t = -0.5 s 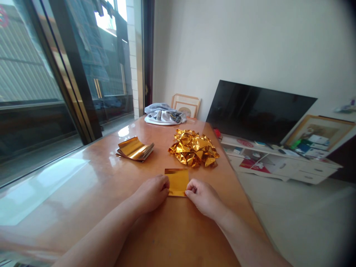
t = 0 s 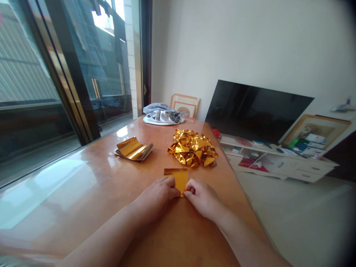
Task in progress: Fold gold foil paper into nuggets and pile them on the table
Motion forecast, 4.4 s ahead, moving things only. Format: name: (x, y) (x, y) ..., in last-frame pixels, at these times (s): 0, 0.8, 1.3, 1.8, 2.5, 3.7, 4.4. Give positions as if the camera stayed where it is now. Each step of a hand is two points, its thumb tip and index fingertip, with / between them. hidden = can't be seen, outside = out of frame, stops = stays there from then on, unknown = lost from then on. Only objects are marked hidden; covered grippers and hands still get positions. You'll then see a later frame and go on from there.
gold foil sheet: (178, 183) (179, 183) (179, 182) (178, 186) (177, 180) (181, 150) (195, 172)
left hand: (175, 197)/(179, 202) (177, 200)/(178, 203) (183, 205)/(182, 202) (176, 218)/(176, 202) (173, 185)/(165, 189) (178, 151)/(178, 151) (193, 165)/(192, 163)
right hand: (187, 193)/(189, 194) (186, 210)/(185, 194) (193, 212)/(187, 193) unknown

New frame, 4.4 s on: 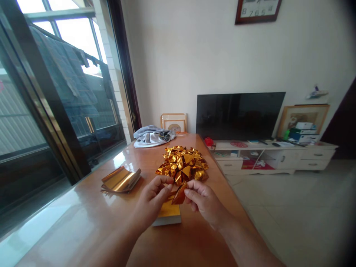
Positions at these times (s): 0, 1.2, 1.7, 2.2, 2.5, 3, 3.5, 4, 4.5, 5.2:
gold foil sheet: (178, 194) (177, 212) (176, 206) (177, 201) (175, 195) (181, 197) (178, 197) (173, 194) (174, 192) (177, 189)
left hand: (174, 188)/(175, 185) (178, 203)/(178, 202) (179, 196)/(176, 199) (179, 199)/(179, 198) (175, 198)/(176, 193) (179, 202)/(182, 198) (172, 202)/(181, 192) (165, 184)/(165, 186) (165, 188)/(166, 189) (169, 190)/(170, 187)
right hand: (186, 191)/(186, 196) (183, 206)/(182, 209) (184, 199)/(186, 201) (184, 202)/(185, 205) (185, 199)/(185, 201) (186, 202)/(180, 201) (189, 202)/(187, 203) (189, 200)/(186, 203) (191, 195)/(191, 197) (190, 195)/(192, 203)

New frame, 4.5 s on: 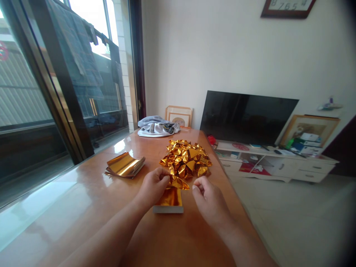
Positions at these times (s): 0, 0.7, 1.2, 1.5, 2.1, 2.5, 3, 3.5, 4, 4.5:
gold foil sheet: (178, 183) (181, 181) (182, 177) (182, 177) (182, 177) (182, 177) (182, 177) (182, 180) (171, 169) (161, 163)
left hand: (170, 178)/(170, 179) (174, 180)/(175, 178) (173, 180)/(178, 176) (174, 180)/(179, 177) (173, 181)/(179, 176) (174, 181)/(180, 177) (175, 182)/(181, 177) (175, 183)/(180, 178) (166, 174)/(166, 173) (157, 168)/(155, 167)

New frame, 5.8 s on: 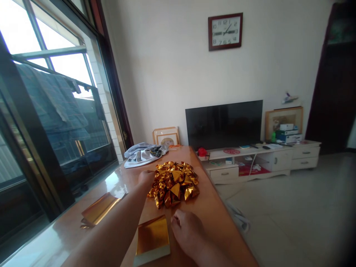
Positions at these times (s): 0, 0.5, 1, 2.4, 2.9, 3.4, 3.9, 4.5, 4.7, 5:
gold foil sheet with white back: (153, 240) (153, 240) (153, 240) (152, 220) (155, 216) (146, 220) (156, 233) (159, 236) stops
right hand: (176, 218)/(177, 227) (176, 218)/(177, 227) (174, 222)/(177, 231) (162, 234)/(168, 237) (161, 236)/(165, 240) (164, 226)/(165, 235) (175, 226)/(172, 214) (171, 251)/(170, 257) (169, 259)/(169, 260) (166, 253)/(168, 266)

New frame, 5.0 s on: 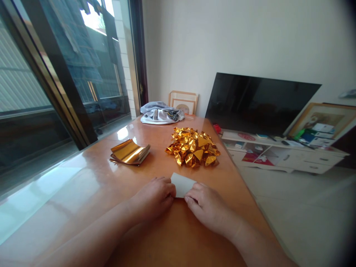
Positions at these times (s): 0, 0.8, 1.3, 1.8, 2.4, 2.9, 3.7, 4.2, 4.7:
left hand: (170, 197)/(172, 202) (170, 194)/(169, 197) (170, 194)/(169, 194) (168, 190)/(168, 195) (169, 195)/(175, 194) (180, 203)/(180, 207) (183, 202)/(180, 206) (181, 208)/(182, 209) (168, 203)/(167, 212)
right hand: (189, 198)/(189, 207) (191, 194)/(192, 198) (190, 193)/(191, 196) (190, 193)/(192, 197) (190, 195)/(192, 196) (194, 194)/(194, 195) (191, 214)/(191, 198) (191, 215)/(191, 200) (190, 215)/(191, 195)

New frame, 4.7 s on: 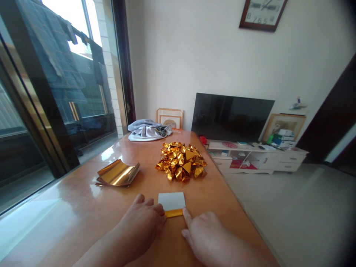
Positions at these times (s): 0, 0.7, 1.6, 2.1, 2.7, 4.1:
gold foil sheet with white back: (172, 204) (172, 205) (174, 205) (174, 204) (172, 207) (171, 216)
left hand: (162, 221)/(161, 232) (157, 222)/(158, 231) (169, 226)/(167, 222) (166, 224)/(167, 222) (167, 209)/(168, 211) (160, 208)/(161, 199)
right hand: (184, 232)/(184, 210) (185, 227)/(185, 213) (181, 227)/(176, 215) (188, 212)/(192, 222) (182, 204)/(178, 198) (185, 208)/(179, 203)

